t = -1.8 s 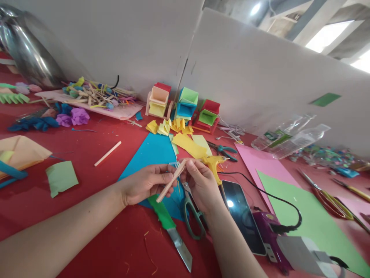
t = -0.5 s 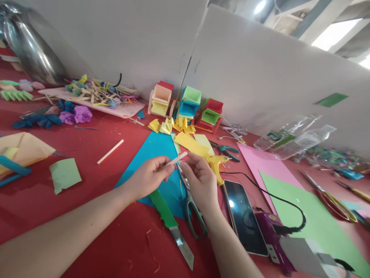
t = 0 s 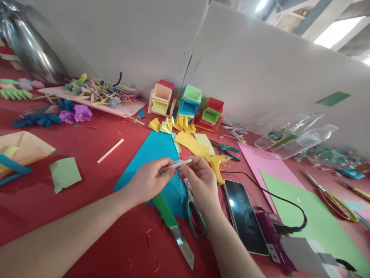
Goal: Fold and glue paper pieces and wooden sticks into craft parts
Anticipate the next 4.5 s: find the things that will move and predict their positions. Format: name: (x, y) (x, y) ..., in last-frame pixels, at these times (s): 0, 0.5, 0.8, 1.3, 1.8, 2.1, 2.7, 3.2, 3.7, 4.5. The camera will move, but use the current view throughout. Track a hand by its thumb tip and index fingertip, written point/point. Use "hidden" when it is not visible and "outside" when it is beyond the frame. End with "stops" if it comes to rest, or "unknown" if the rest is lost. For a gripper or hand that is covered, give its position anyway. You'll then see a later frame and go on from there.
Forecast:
left hand: (179, 169)/(174, 176) (178, 167)/(174, 176) (176, 166)/(170, 176) (174, 169)/(170, 177) (175, 163)/(171, 172) (174, 161)/(172, 171) (178, 174)/(172, 178) (178, 167)/(178, 177) (173, 163)/(180, 175) (179, 170)/(179, 179)
right hand: (183, 164)/(185, 162) (182, 165)/(184, 165) (187, 162)/(183, 162) (191, 159)/(187, 159) (212, 154)/(205, 172) (197, 158)/(196, 159) (187, 161)/(187, 162) (190, 160)/(190, 162) (196, 156)/(194, 159) (180, 166)/(181, 157)

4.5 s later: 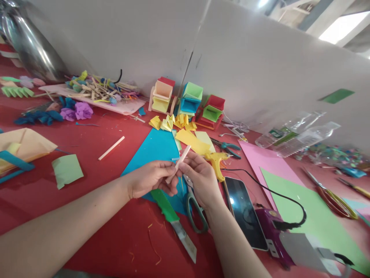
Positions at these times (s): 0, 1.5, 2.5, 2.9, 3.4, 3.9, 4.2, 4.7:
wooden craft stick: (179, 164) (179, 165) (185, 146) (170, 146) (170, 148) (162, 149) stops
yellow hot glue gun: (217, 161) (217, 161) (217, 161) (217, 161) (217, 161) (216, 159) (217, 158) (238, 147)
left hand: (180, 167)/(180, 176) (176, 166)/(171, 170) (166, 152)/(158, 160) (169, 149)/(171, 146) (167, 148)/(170, 141) (164, 144)/(166, 143) (167, 147)/(172, 147) (167, 148)/(170, 146)
right hand: (181, 163)/(182, 154) (200, 157)/(195, 163) (205, 155)/(199, 151) (192, 160)/(188, 154) (183, 164)/(182, 153) (211, 164)/(219, 157) (216, 166)/(220, 160) (231, 152)/(221, 147)

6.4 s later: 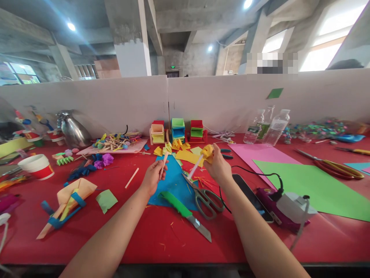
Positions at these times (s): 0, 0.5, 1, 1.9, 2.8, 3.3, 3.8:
wooden craft stick: (164, 164) (170, 169) (179, 177) (178, 179) (178, 177) (160, 167) (127, 177)
yellow hot glue gun: (207, 153) (208, 159) (220, 170) stops
left hand: (165, 160)/(168, 162) (170, 164)/(173, 166) (180, 171)/(182, 176) (179, 172)/(182, 178) (181, 172)/(182, 182) (163, 166)/(161, 172) (134, 169)/(130, 173)
right hand: (206, 161)/(212, 146) (202, 160)/(204, 156) (177, 169)/(176, 164) (185, 161)/(181, 162) (182, 165)/(179, 166) (184, 163)/(183, 161) (185, 164)/(185, 163)

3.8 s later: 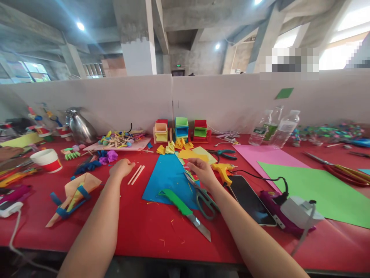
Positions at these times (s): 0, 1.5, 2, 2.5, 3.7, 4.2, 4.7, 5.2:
green-handled utility knife: (188, 213) (188, 213) (188, 213) (188, 213) (193, 181) (220, 173) stops
blue paper sheet: (169, 178) (169, 178) (169, 178) (169, 178) (169, 178) (178, 176) (172, 182) (168, 178)
left hand: (137, 166)/(133, 170) (166, 159)/(181, 166) (167, 159)/(183, 167) (163, 158)/(162, 162) (156, 169)/(152, 172) (166, 172)/(161, 178) (153, 181)/(152, 181) (154, 174)/(156, 172)
right hand: (187, 163)/(187, 162) (181, 167)/(179, 163) (183, 166)/(180, 170) (189, 163)/(189, 169) (186, 179)/(184, 166) (185, 185)/(184, 175) (201, 178)/(195, 172) (208, 173)/(203, 163)

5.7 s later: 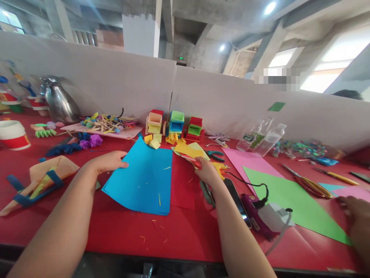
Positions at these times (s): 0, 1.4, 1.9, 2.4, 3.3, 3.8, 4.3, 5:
blue paper sheet: (145, 176) (163, 170) hidden hidden (169, 142) (162, 156) (156, 168) (154, 163)
left hand: (130, 166)/(132, 162) (138, 152)/(137, 151) unknown
right hand: (198, 170)/(194, 159) (168, 164)/(172, 171) (143, 193)/(145, 194) (189, 155)/(189, 167) (189, 162)/(183, 160) unknown

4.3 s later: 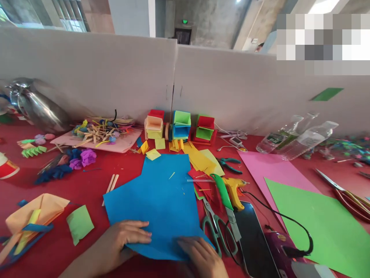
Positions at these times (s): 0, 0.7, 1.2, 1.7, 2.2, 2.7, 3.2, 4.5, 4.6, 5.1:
blue paper sheet: (153, 216) (150, 207) (152, 208) (148, 213) (147, 206) stops
left hand: (140, 248)/(154, 241) (159, 257)/(171, 227) (143, 230)/(137, 194) (124, 226)/(124, 222) (161, 269)/(171, 231) (162, 273)/(169, 230) (164, 277)/(171, 230) outside/(175, 236) outside/(175, 236) outside/(178, 242)

